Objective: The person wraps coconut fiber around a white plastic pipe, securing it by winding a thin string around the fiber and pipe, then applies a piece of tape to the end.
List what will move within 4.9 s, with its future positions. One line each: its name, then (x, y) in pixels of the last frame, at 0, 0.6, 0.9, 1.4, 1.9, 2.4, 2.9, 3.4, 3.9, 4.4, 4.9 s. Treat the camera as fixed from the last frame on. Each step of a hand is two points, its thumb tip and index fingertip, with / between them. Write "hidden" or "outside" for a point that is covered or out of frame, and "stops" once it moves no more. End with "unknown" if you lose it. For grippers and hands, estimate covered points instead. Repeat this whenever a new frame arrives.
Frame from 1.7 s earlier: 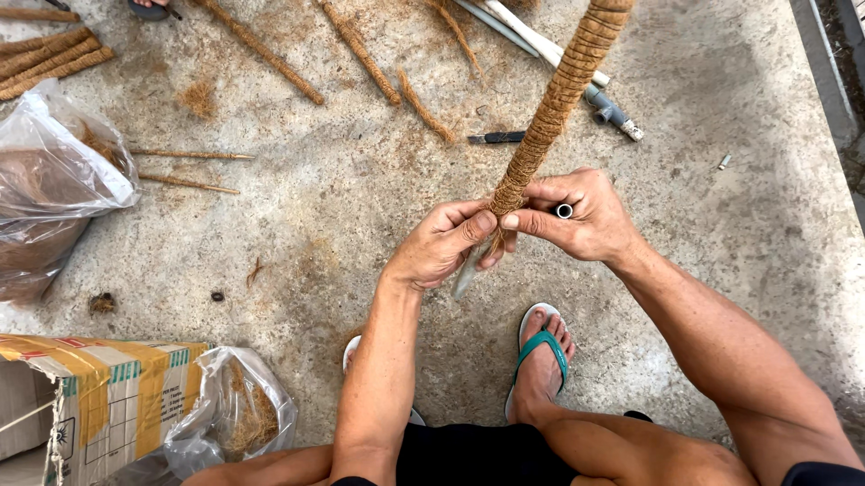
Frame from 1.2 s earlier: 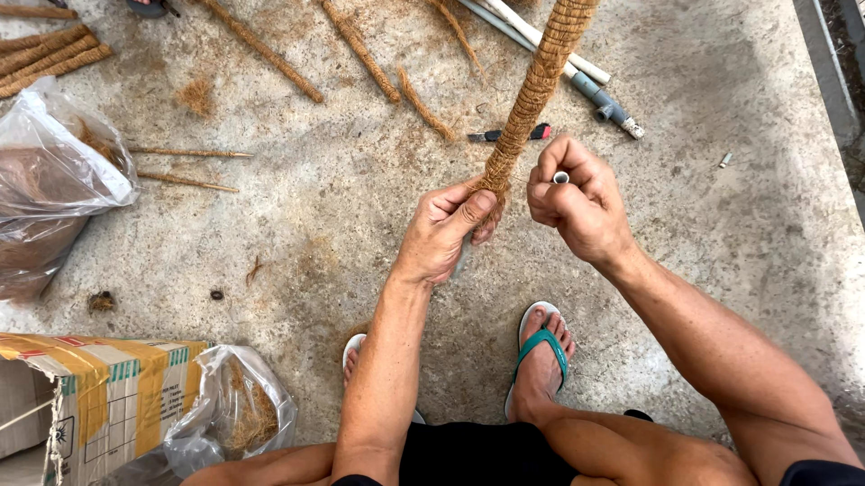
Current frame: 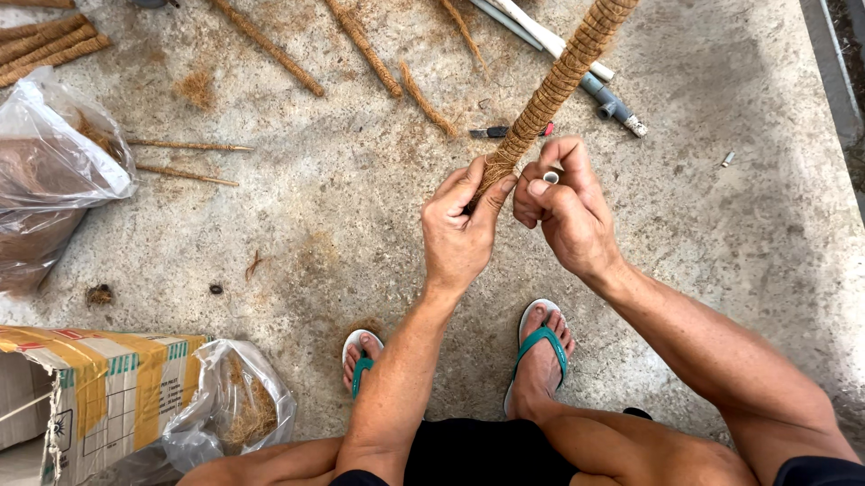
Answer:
coconut-fiber-wrapped pipe: (551, 94) (593, 98) (583, 113) (545, 102) (498, 94) (518, 91) (547, 91) (566, 105) (555, 110) (534, 97) (541, 93)
small white tube spool of string: (550, 180) (565, 174) (571, 186) (547, 171) (542, 194) (543, 191) (543, 188) (580, 181) (574, 190) (556, 181) (561, 178)
left hand: (507, 183)/(493, 154) (521, 198)/(502, 162) (504, 197)/(527, 178) (494, 197)/(498, 199) (467, 182)/(465, 182) (484, 178)/(476, 177) (490, 179)/(475, 172) (468, 179)/(499, 174) (497, 216)/(518, 207) (499, 199)/(508, 186) (504, 187)/(492, 160)
right hand: (538, 187)/(547, 174) (521, 179)/(512, 162) (532, 201)/(520, 184) (542, 176)/(538, 155) (539, 179)/(534, 189) (532, 181)/(550, 199) (499, 175)/(499, 156) (531, 176)/(528, 185) (525, 193)/(517, 181) (552, 148)/(557, 173) (542, 156)/(539, 176)

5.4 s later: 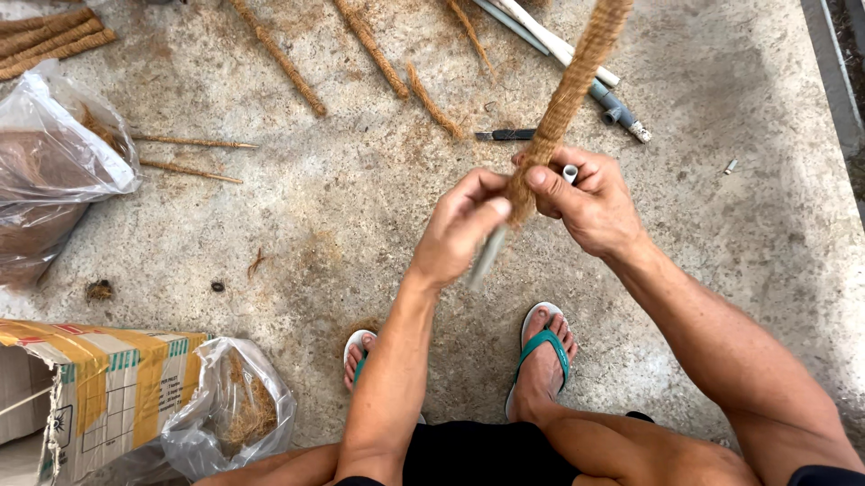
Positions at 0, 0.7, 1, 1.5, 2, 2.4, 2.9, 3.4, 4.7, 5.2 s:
coconut-fiber-wrapped pipe: (565, 105) (560, 107) (555, 100) (522, 98) (537, 90) (567, 92) (566, 110) (559, 110) (497, 101) (511, 98)
small white tube spool of string: (569, 174) (555, 184) (554, 183) (553, 181) (551, 179) (553, 185) (558, 199) (558, 197) hidden (550, 196)
left hand: (506, 205)/(514, 190) (506, 210)/(519, 204) (505, 204)/(513, 196) (499, 186)/(501, 179) (496, 182)/(484, 168) (510, 193)/(492, 178) (482, 193)/(508, 195) (488, 200)/(519, 205) (480, 182)/(485, 174) (490, 175)/(473, 168)
right hand: (534, 175)/(517, 164) (520, 186)/(503, 167) (552, 157)/(545, 173) (536, 165)/(556, 188) (522, 176)/(531, 161) (503, 178)/(498, 177) (520, 214)/(505, 207) (519, 210)/(506, 195) (539, 177)/(556, 200) (505, 186)/(509, 157)

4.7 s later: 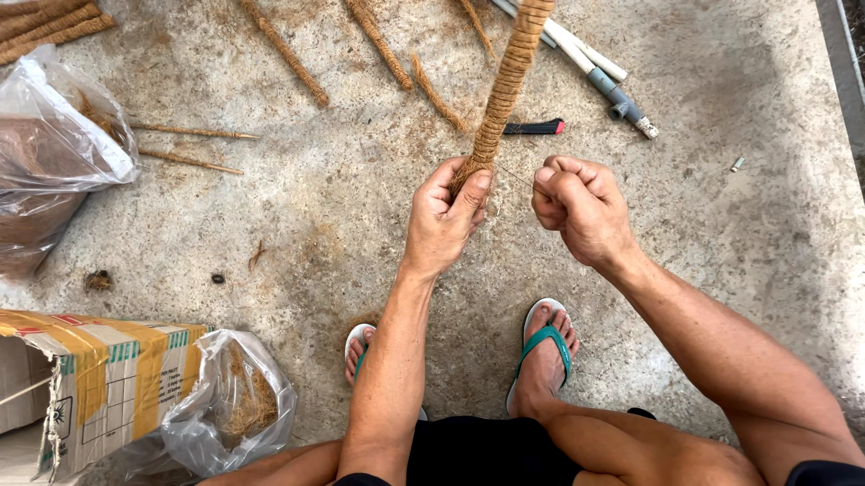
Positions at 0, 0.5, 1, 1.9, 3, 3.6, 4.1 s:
coconut-fiber-wrapped pipe: (504, 94) (519, 91) (564, 93) (522, 104) (605, 100) (564, 104) (556, 105)
left hand: (485, 178)/(489, 170) (496, 171)/(479, 163) (515, 184)/(497, 167) (485, 194)/(506, 183) (503, 203)/(499, 167) (494, 204)/(507, 206) (486, 207)/(508, 199)
right hand: (545, 174)/(562, 198) (511, 182)/(515, 153) (505, 183)/(514, 172) (531, 184)/(522, 159) (531, 191)/(519, 172) (521, 210)/(511, 168) (538, 193)/(533, 190)

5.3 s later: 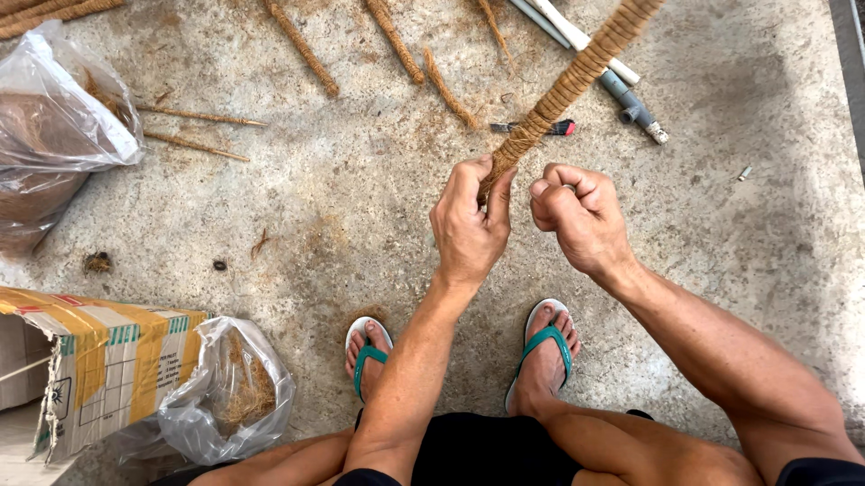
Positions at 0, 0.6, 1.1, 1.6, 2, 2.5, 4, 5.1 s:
coconut-fiber-wrapped pipe: (561, 94) (582, 100) (533, 99) (523, 100) (576, 96) (581, 103) (538, 95) (532, 92)
small white tube spool of string: hidden (577, 187) (561, 173) (561, 173) (560, 174) (565, 183) (564, 191) (567, 166)
left hand: (509, 175)/(488, 171) (529, 199)/(507, 171) (487, 187)/(508, 185) (493, 182)/(501, 176) (514, 182)/(500, 165) (495, 188)/(525, 177) (499, 175)/(480, 165) (496, 187)/(503, 179)
right hand: (538, 185)/(562, 208) (526, 181)/(520, 171) (547, 170)/(528, 143) (545, 165)/(557, 192) (536, 163)/(543, 146) (527, 194)/(514, 176) (520, 184)/(531, 160) (550, 155)/(543, 173)

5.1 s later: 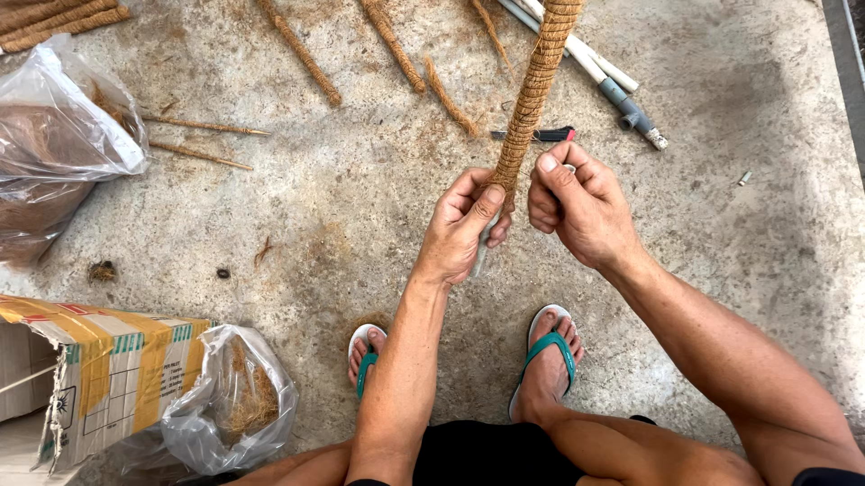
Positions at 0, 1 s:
coconut-fiber-wrapped pipe: (532, 97) (559, 95)
right hand: (550, 159)/(544, 177) (516, 169)/(534, 146)

